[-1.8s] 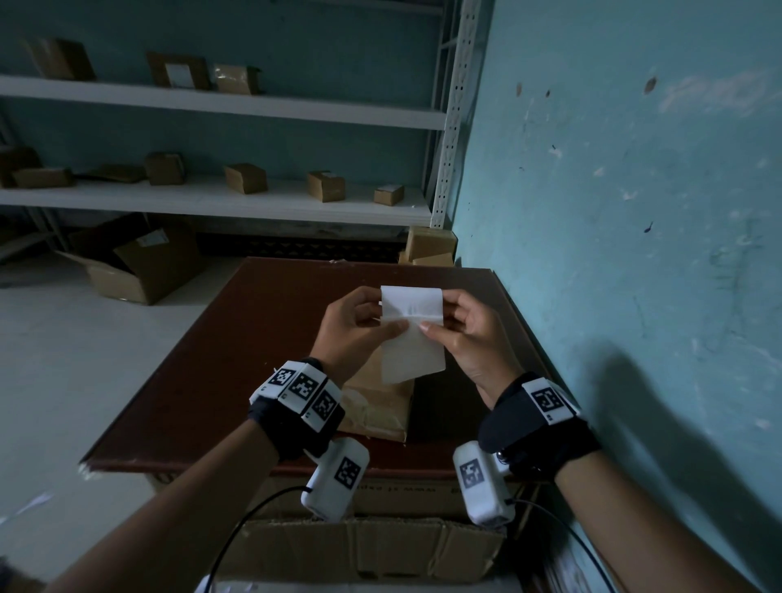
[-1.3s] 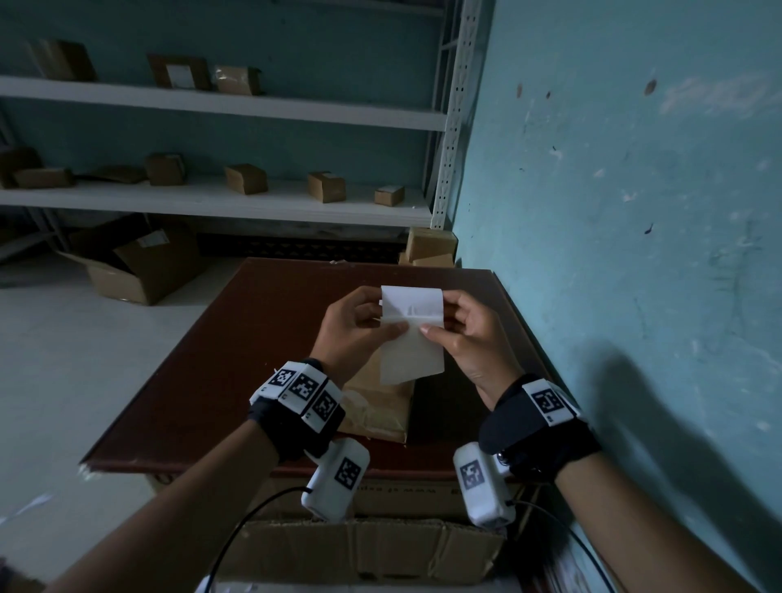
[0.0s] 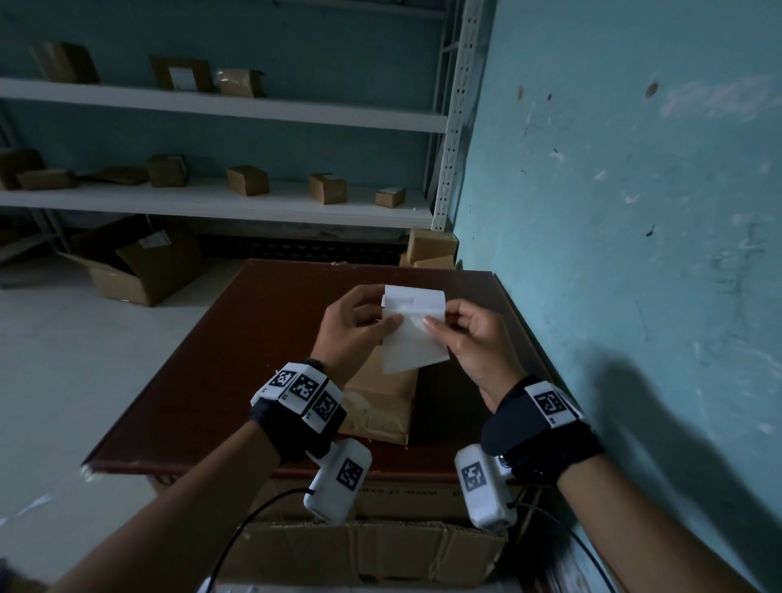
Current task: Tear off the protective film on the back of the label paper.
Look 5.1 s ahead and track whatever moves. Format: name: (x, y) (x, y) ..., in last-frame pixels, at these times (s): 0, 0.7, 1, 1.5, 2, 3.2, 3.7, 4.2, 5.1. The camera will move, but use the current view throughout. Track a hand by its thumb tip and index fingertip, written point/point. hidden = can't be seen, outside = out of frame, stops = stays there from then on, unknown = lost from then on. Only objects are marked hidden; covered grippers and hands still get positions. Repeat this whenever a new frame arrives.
translucent backing film: (414, 344) (414, 346) (415, 346) (414, 347) (414, 356) (417, 365) (418, 367) (417, 371) (417, 374)
left hand: (400, 315)/(390, 292) (400, 316)/(390, 283) (399, 316)/(384, 279) (400, 318)/(388, 279) (400, 323)/(390, 281) (406, 321)/(394, 280) (406, 326)/(392, 281) stops
right hand: (425, 319)/(428, 311) (425, 320)/(442, 297) (425, 322)/(443, 300) (426, 322)/(432, 291) (424, 327)/(434, 280) stops

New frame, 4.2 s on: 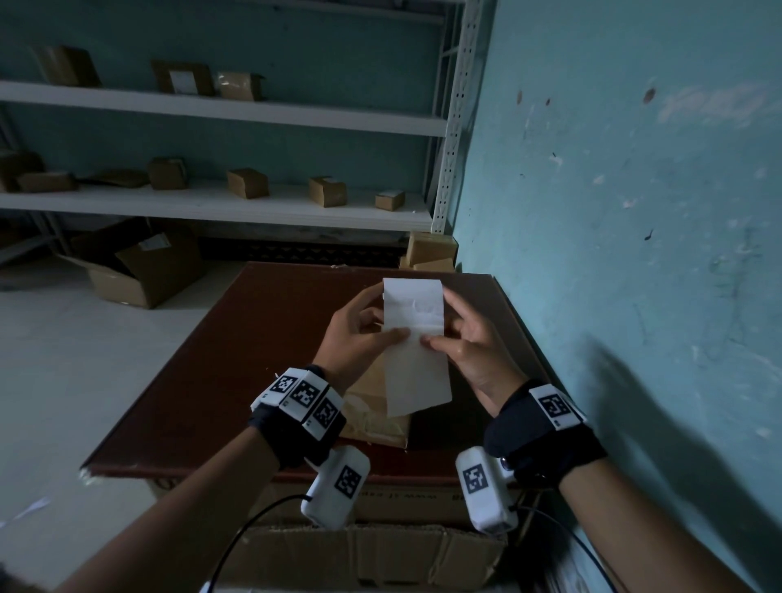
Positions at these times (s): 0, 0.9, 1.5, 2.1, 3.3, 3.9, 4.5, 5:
left hand: (409, 328)/(397, 284) (408, 335)/(393, 283) (408, 339)/(392, 283) (384, 306)/(389, 281) (380, 312)/(380, 277) (379, 311)/(378, 275) (378, 309)/(373, 275) (376, 307)/(367, 272)
right hand: (421, 336)/(433, 287) (419, 333)/(429, 287) (419, 341)/(432, 287) (419, 344)/(432, 287) (416, 351)/(427, 290) (416, 351)/(425, 294) (419, 354)/(424, 298) (422, 349)/(427, 302)

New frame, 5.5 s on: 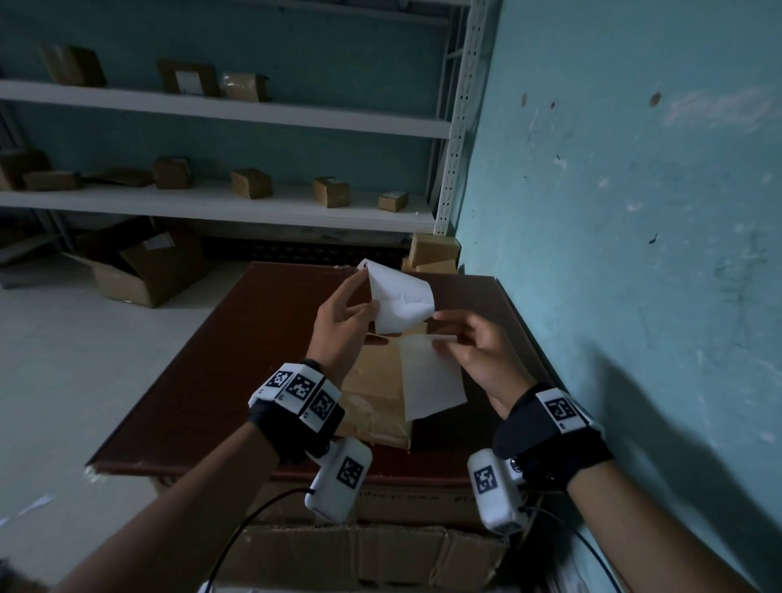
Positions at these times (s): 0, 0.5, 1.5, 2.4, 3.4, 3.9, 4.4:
white printed shipping label: (400, 300) (396, 298) (402, 300) (420, 293) (443, 321) (445, 333) (443, 330)
translucent backing film: (431, 377) (490, 358) (462, 387) stops
left hand: (376, 305)/(366, 269) (372, 303)/(361, 267) (376, 303)/(365, 266) (393, 341)/(424, 288) (441, 359)/(434, 317) (423, 357)/(429, 326) (424, 363)/(432, 301)
right hand: (433, 337)/(435, 315) (496, 335)/(497, 342) (512, 303)/(519, 292) (436, 287)/(438, 296) (469, 294)/(465, 305) (474, 296)/(467, 312) (480, 292)/(467, 303)

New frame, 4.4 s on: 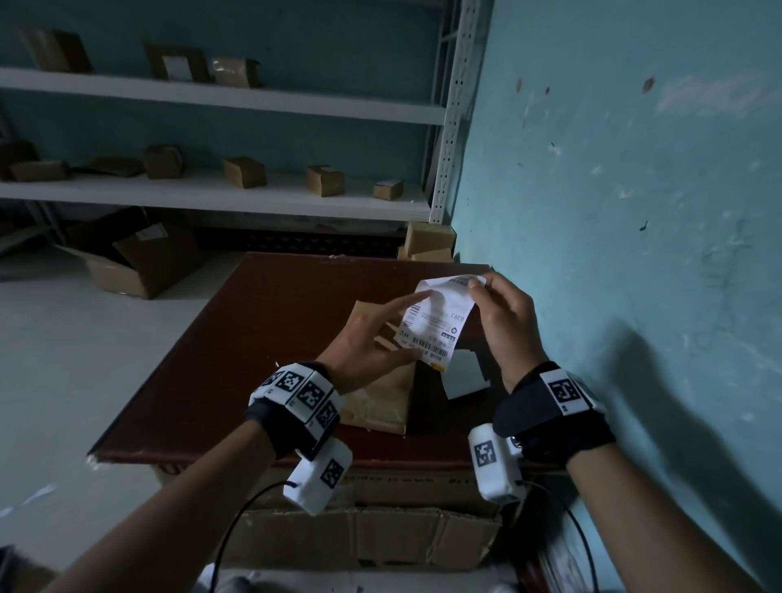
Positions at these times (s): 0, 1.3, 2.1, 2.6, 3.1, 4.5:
white printed shipping label: (437, 319) (391, 274) (361, 261) (406, 296) (402, 305) (392, 291)
left hand: (418, 351)/(426, 291) (355, 291)/(357, 297) (331, 269)/(333, 274) (377, 288)/(375, 286) (375, 291)/(371, 293) (365, 295)/(362, 293)
right hand: (473, 281)/(461, 292) (422, 301)/(418, 282) (408, 311)/(409, 332) (438, 291)/(439, 290) (428, 307)/(436, 303) (432, 299)/(427, 286)

